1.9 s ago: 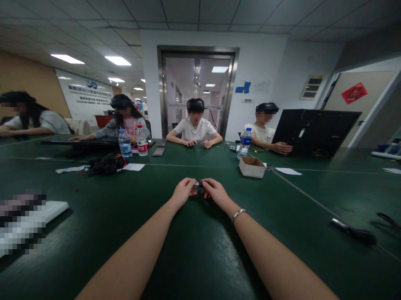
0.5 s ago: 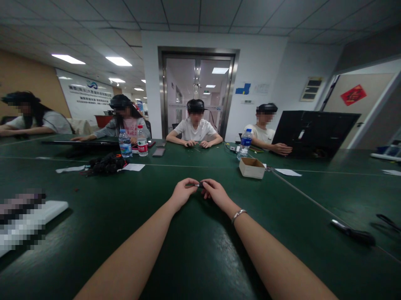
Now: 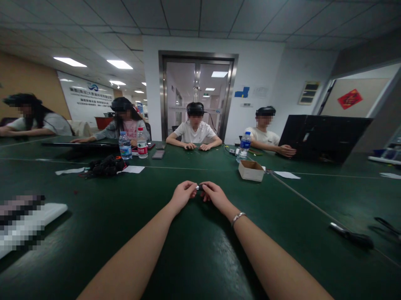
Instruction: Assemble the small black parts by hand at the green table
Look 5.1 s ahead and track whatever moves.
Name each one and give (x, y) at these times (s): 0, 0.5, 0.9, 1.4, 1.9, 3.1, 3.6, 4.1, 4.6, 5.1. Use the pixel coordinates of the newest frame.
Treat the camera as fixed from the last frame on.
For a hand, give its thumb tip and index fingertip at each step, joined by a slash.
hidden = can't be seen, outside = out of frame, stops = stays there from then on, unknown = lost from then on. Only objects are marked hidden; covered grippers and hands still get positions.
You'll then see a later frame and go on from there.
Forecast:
left hand: (198, 184)/(197, 187) (198, 183)/(197, 189) (199, 183)/(197, 189) (198, 183)/(197, 188) (199, 183)/(198, 191) (198, 185)/(197, 187) (197, 182)/(198, 191) (195, 180)/(197, 193) (193, 180)/(196, 192) (195, 177)/(197, 176)

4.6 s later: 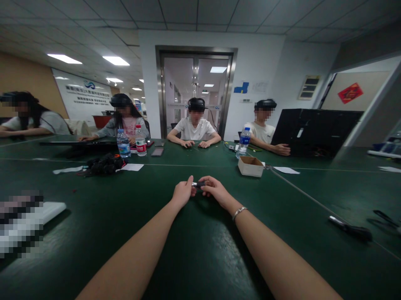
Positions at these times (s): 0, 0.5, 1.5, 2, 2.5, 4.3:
small black part with metal connector: (198, 185) (198, 180) (105, 194) hidden hidden (70, 212)
bundled black cable with silver plug: (352, 229) (352, 229) (327, 219) (317, 215) (232, 200) (200, 192)
left hand: (192, 176)/(195, 188) (194, 173)/(196, 172) (112, 192)/(108, 196) unknown
right hand: (201, 189)/(200, 183) (201, 183)/(200, 179) (304, 201)/(307, 189) (311, 214)/(306, 213) (232, 200)/(229, 200) (202, 197)/(197, 184)

